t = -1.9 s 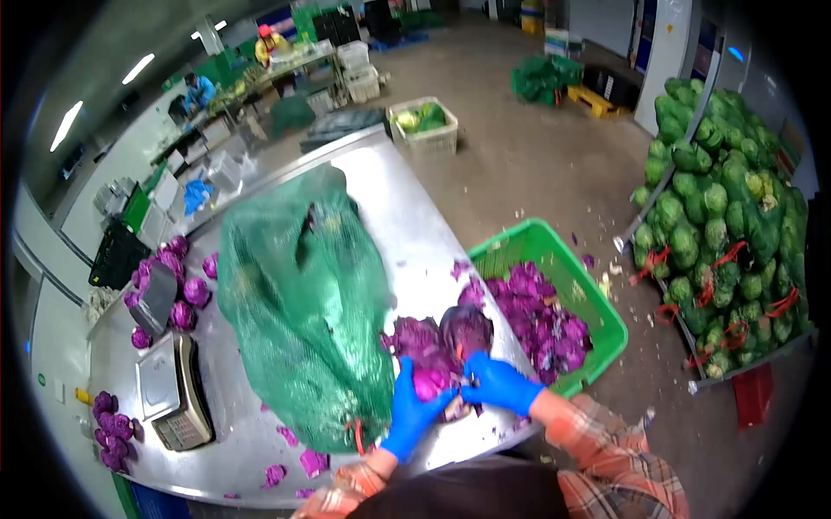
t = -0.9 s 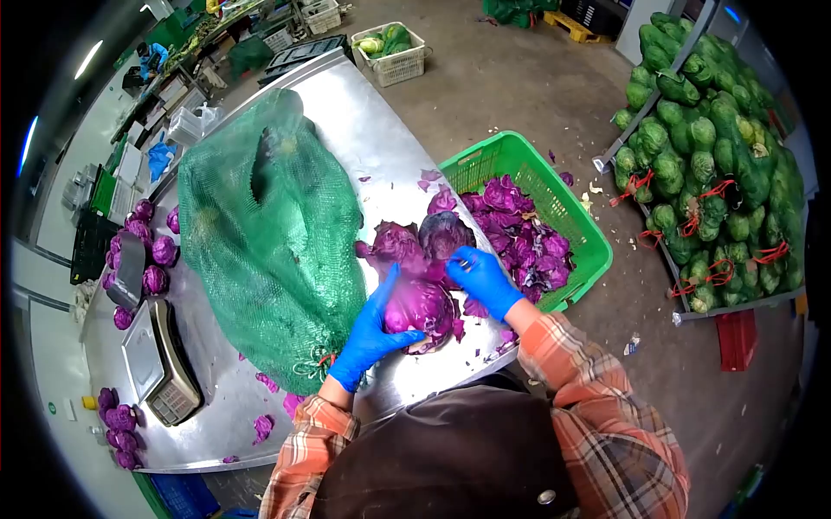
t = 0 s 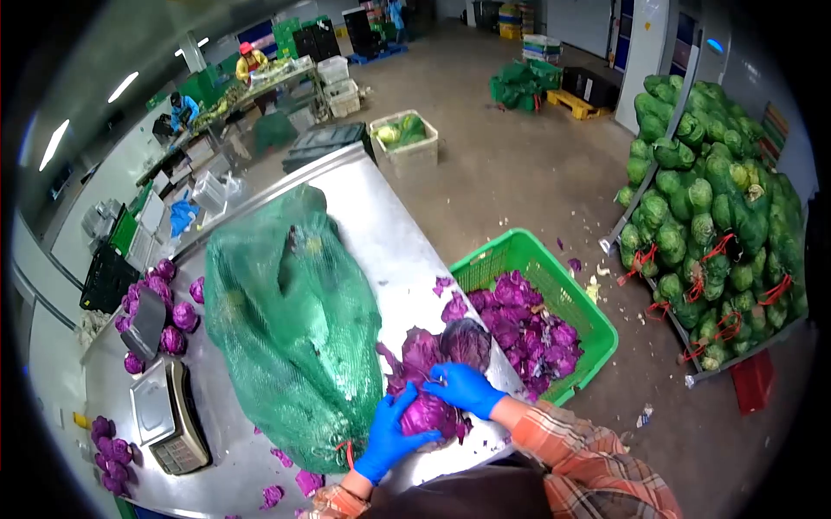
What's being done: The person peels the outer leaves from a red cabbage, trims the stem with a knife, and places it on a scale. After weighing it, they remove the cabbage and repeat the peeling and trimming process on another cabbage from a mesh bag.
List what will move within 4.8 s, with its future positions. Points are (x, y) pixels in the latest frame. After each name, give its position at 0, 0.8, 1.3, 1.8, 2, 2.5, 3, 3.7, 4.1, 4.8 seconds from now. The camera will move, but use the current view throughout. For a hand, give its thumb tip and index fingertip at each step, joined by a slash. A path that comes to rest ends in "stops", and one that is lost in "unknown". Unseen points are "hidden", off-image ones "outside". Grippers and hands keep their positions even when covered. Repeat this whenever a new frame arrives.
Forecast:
red cabbage head: (428, 416) (405, 420) (396, 413) (415, 382) (420, 381) (414, 408) (413, 397) (413, 390) (427, 383) (392, 409)
curved knife with wooden handle: hidden hidden (445, 381) (440, 373) (438, 370) (433, 362) (439, 384) (440, 362) (440, 351) (476, 380)
left hand: (438, 438)/(413, 387) (418, 429)/(384, 391) (366, 403)/(377, 391) (435, 399)/(389, 359) (437, 397)/(395, 354) (434, 435)/(390, 385) (437, 418)/(387, 374) (427, 395)/(377, 372) (430, 391)/(388, 359) (388, 418)/(363, 410)
right hand: (429, 383)/(436, 374) (419, 418)/(418, 392) (431, 389)/(425, 379) (441, 383)/(441, 356) (438, 367)/(440, 361) (427, 369)/(427, 359) (446, 401)/(446, 380) (435, 390)/(441, 368) (442, 352)/(447, 369) (461, 387)/(468, 377)

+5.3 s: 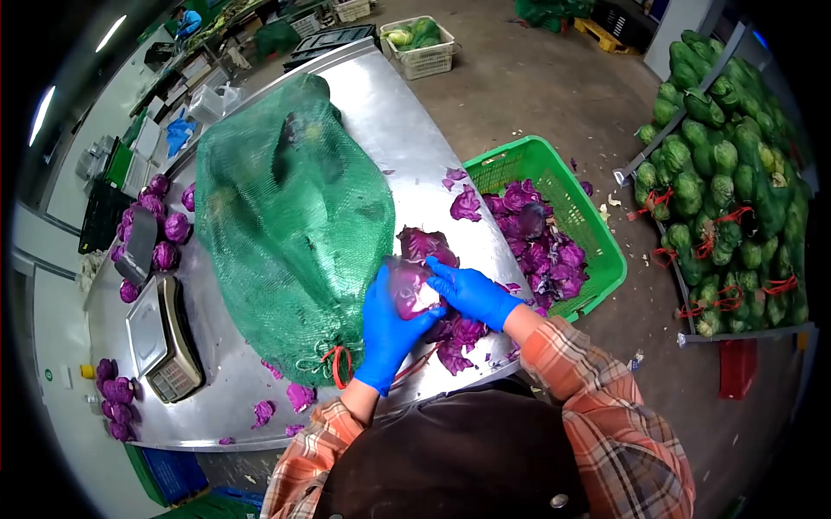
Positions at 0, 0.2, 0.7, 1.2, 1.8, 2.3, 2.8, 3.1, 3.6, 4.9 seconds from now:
red cabbage head: (413, 291) (422, 287) (422, 284) (423, 284) (402, 328) (383, 355) (353, 355) (353, 351) (432, 324) (423, 277)
curved knife with wooden handle: (431, 272) (443, 258) (459, 272) (476, 287) (474, 281) (458, 295) (388, 328) (452, 282) hidden (448, 270)
left hand: (440, 312)/(386, 268) (439, 311)/(393, 261) (439, 308)/(394, 258) (435, 303)/(393, 259) (409, 359)/(371, 304) (405, 376)/(356, 329) (369, 368)/(313, 331) (327, 352)/(327, 330) (406, 302)/(427, 302) (447, 287)/(392, 249)
right hand: (427, 284)/(433, 264) (444, 265)/(441, 271) (442, 267)/(444, 269) (483, 301)/(483, 303) (475, 287)/(483, 308) (461, 302)/(472, 317) (381, 348)/(386, 325) (438, 295)/(443, 279) (444, 294)/(443, 285) (452, 279)/(459, 256)

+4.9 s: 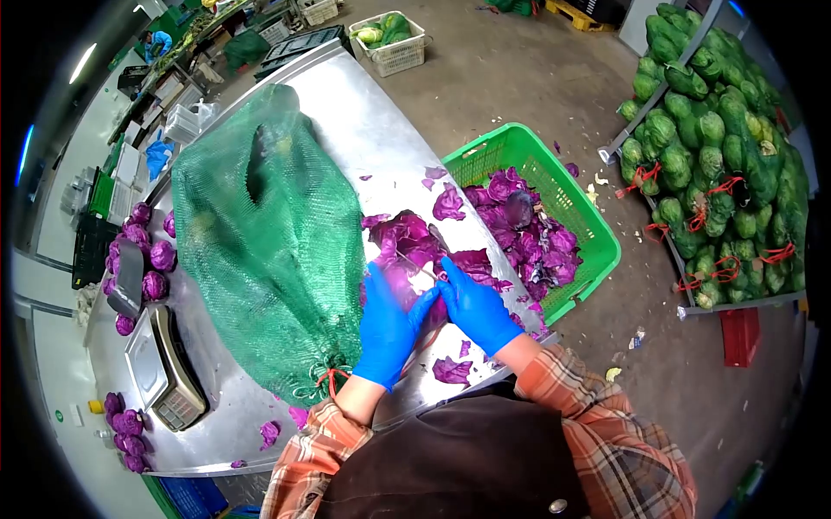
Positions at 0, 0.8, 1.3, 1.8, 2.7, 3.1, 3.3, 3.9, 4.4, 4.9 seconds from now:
red cabbage head: (409, 288) (397, 313) (395, 294) (404, 292) (419, 295) (423, 300) (392, 325) (380, 338) stops
curved knife with wooden handle: (435, 276) (481, 278) hidden hidden hidden hidden (455, 258) (408, 306) (402, 331) (424, 335)
purple cabbage leaf: hidden hidden hidden hidden hidden (438, 248) (421, 268) (414, 281) stops
left hand: (435, 296)/(374, 261) (401, 329)/(361, 303) (434, 315)/(376, 275) (424, 320)/(374, 268) (437, 328)/(397, 261) (435, 338)/(401, 270) (412, 355)/(363, 302) (404, 356)/(348, 318) (398, 365)/(341, 326) (364, 350)/(338, 322)
right hand: (440, 286)/(445, 260) (468, 279)/(477, 259) (416, 296)/(407, 253) (435, 273)/(433, 258) (430, 286)/(429, 249) (446, 250)/(452, 256) (439, 264)/(442, 264) (396, 326)/(395, 290) (398, 343)/(392, 308) (439, 320)/(455, 248)

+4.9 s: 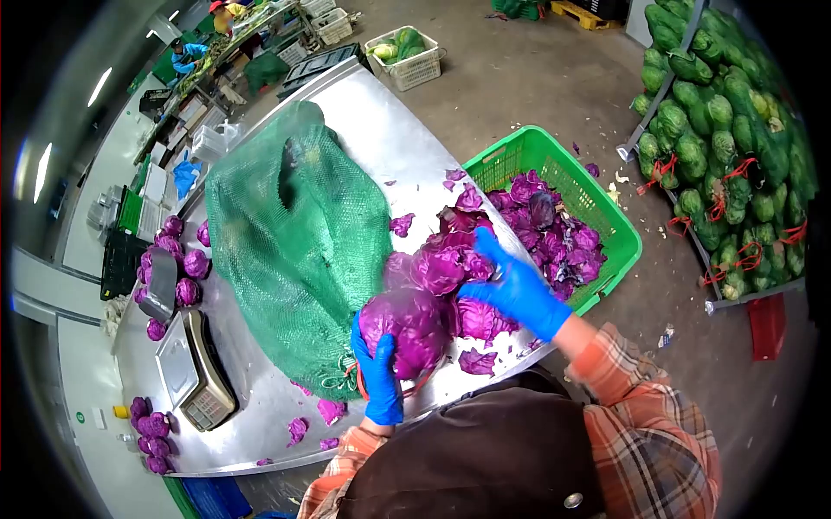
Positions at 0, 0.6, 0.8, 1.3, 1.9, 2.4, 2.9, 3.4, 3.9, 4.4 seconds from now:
red cabbage head: (404, 332) (388, 327) (382, 341) (402, 352) (403, 346) (413, 357) (412, 339) (437, 317) (392, 313) (318, 384)
curved knife with wooden handle: (446, 318) (480, 316) (536, 268) (428, 322) (451, 319) (449, 287) (467, 306) (460, 282) (466, 302) (558, 229)
purple cabbage leaf: hidden (473, 363) (507, 311) hidden hidden hidden hidden hidden hidden hidden
left hand: (390, 336)/(366, 313) (345, 339)/(351, 306) (333, 342)/(360, 317) (370, 365)/(375, 306) (370, 359)/(378, 303) (378, 337)/(413, 317) (447, 355)/(429, 311) (426, 334)/(399, 314) (364, 317)/(383, 297) (281, 410)/(298, 364)
right hand: (458, 301)/(472, 236) (478, 358)/(454, 330) (509, 296)/(505, 256) (427, 341)/(427, 316) (436, 337)/(432, 314) (431, 312)/(427, 315) (450, 325)/(427, 291) (452, 297)/(439, 277) (447, 282)/(441, 270) (542, 214)/(533, 212)

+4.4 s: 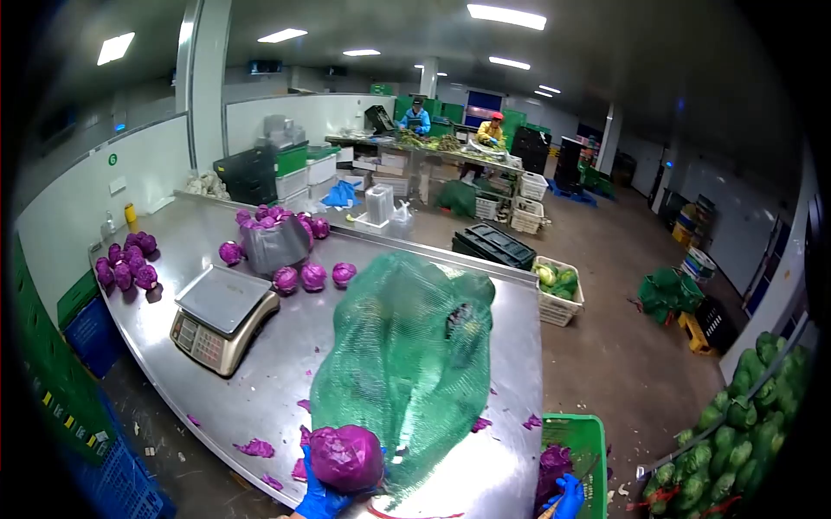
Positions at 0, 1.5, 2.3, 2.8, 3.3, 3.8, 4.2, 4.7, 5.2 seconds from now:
red cabbage head: (345, 458) (221, 284) (219, 283) (204, 336) (228, 398) (233, 395) (246, 398) (232, 398) (225, 405)
curved knife with wooden handle: (569, 493) (326, 405) (256, 291) (226, 342) (244, 400) (250, 399) (266, 393) (267, 407) (271, 415)
left hand: (300, 443)/(350, 436) (135, 307)/(130, 304) (230, 270)/(239, 263) (195, 338)/(206, 309) (221, 407)/(230, 379) (235, 401)/(236, 378) (250, 405)/(245, 371) (224, 406)/(229, 374) (221, 409)/(224, 379)
right hand: (568, 479)/(562, 474) (313, 414)/(324, 401) (250, 284)/(254, 287) (213, 341)/(227, 336) (233, 406)/(247, 393) (244, 401)/(261, 400) (263, 396)/(271, 405) (257, 394)/(267, 403) (254, 414)/(277, 403)

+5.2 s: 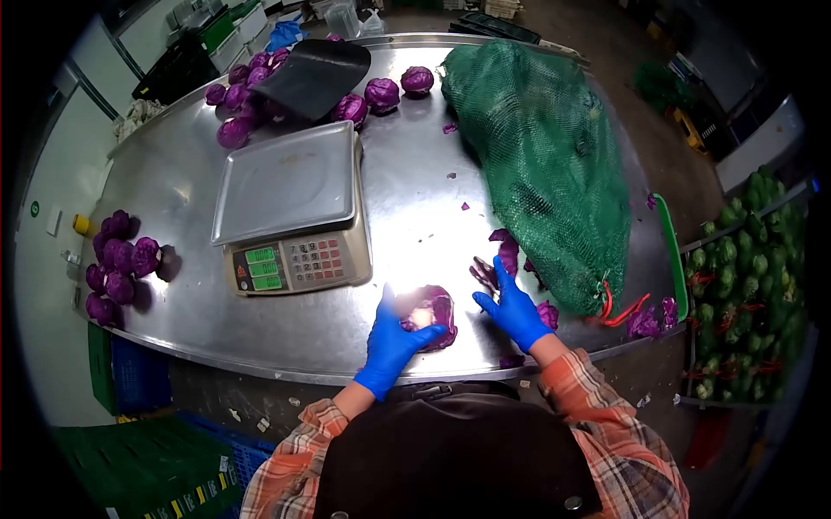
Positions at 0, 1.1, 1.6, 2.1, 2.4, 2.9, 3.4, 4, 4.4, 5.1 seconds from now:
red cabbage head: (425, 318) (421, 315) (414, 317) (403, 330) (406, 338) (420, 346) (407, 327) (370, 323) (385, 323) (394, 357)
curved knife with wooden handle: (493, 284) (504, 264) (439, 293) (469, 286) (487, 276) (445, 324) (464, 308) (512, 276) (415, 281) (436, 333)
purple cabbage leaf: hidden hidden hidden (444, 297) (458, 293) (463, 273) stops
left hand: (438, 327)/(393, 285) (432, 327)/(399, 274) (428, 323)/(404, 292) (410, 340)/(382, 303) (407, 354)/(384, 304) (424, 377)/(407, 310) (414, 342)/(373, 302) (345, 329)/(358, 313) (350, 309)/(376, 300) (371, 328)/(397, 328)
right hand: (473, 298)/(486, 265) (476, 279)/(483, 273) (426, 312)/(427, 282) (460, 290)/(460, 280) (474, 280)/(473, 265) (433, 342)/(432, 314) (443, 328)/(462, 289) (485, 284)/(493, 264) (412, 324)/(400, 287) (436, 362)/(427, 346)

